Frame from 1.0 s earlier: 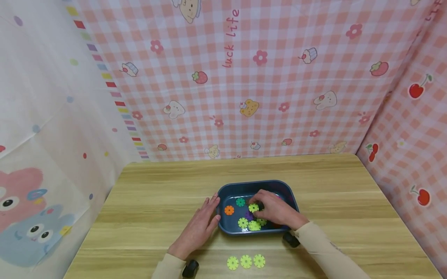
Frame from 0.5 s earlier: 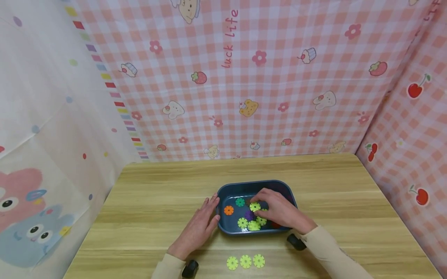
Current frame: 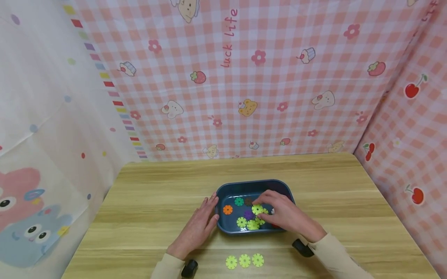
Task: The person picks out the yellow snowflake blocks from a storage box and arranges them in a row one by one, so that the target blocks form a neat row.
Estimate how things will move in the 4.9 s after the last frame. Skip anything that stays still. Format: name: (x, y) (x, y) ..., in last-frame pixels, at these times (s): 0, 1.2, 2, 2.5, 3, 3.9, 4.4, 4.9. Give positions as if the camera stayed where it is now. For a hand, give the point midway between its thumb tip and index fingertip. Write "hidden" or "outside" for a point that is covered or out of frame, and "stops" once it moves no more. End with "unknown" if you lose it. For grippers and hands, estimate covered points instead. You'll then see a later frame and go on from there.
yellow snowflake block: (257, 209) (269, 226) (274, 237) (277, 247) (276, 255) (274, 257) stops
right hand: (253, 208) (264, 223) (268, 236) (270, 243) (269, 251) (267, 254) stops

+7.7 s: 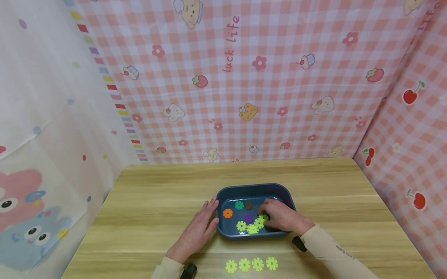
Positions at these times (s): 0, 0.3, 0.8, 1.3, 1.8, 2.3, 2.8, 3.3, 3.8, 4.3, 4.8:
yellow snowflake block: (263, 218) (262, 216) (262, 213) (264, 220) (269, 228) (277, 241) (282, 255) (282, 260) stops
right hand: (258, 215) (257, 214) (257, 212) (259, 218) (264, 227) (272, 237) (275, 250) (276, 256) (277, 256) (277, 256) (274, 245)

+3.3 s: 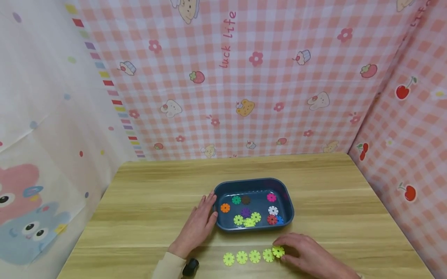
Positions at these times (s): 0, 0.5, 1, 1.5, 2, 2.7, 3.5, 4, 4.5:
right hand: (272, 248) (274, 249) (273, 249) (270, 238) (251, 216) (244, 213) (245, 210) (245, 216) (246, 214)

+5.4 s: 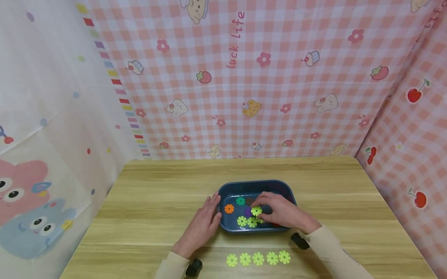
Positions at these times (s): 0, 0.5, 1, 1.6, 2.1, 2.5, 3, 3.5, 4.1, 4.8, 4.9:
yellow snowflake block: (256, 211) (258, 210) (262, 212) (270, 216) (278, 218) (285, 222) (290, 227) (294, 231) (300, 237) (302, 246) (301, 247)
right hand: (252, 209) (254, 209) (258, 211) (265, 214) (272, 216) (278, 220) (284, 225) (289, 229) (294, 234) (296, 242) (295, 242)

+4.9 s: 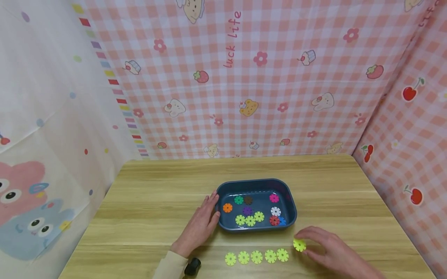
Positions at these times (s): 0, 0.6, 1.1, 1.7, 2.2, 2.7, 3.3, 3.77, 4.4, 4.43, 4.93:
yellow snowflake block: (299, 245) (298, 248) (297, 251) stops
right hand: (293, 240) (290, 245) (290, 248) (289, 249) (287, 242) (276, 224) (262, 212) (255, 209) (253, 213) stops

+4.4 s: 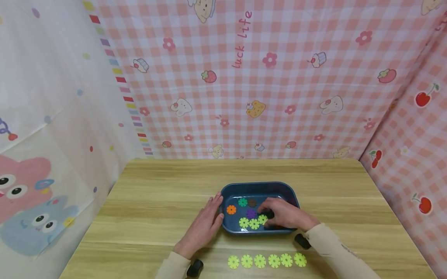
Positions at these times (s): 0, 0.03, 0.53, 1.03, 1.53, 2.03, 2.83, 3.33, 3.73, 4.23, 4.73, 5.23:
yellow snowflake block: (263, 220) (263, 220) (264, 221) (264, 220) (264, 216) (270, 214) (285, 220) (296, 226) (303, 231) (308, 237) (312, 243) (314, 250)
right hand: (258, 216) (258, 216) (259, 219) (259, 215) (261, 209) (267, 208) (282, 213) (292, 218) (298, 222) (304, 227) (308, 233) (308, 240)

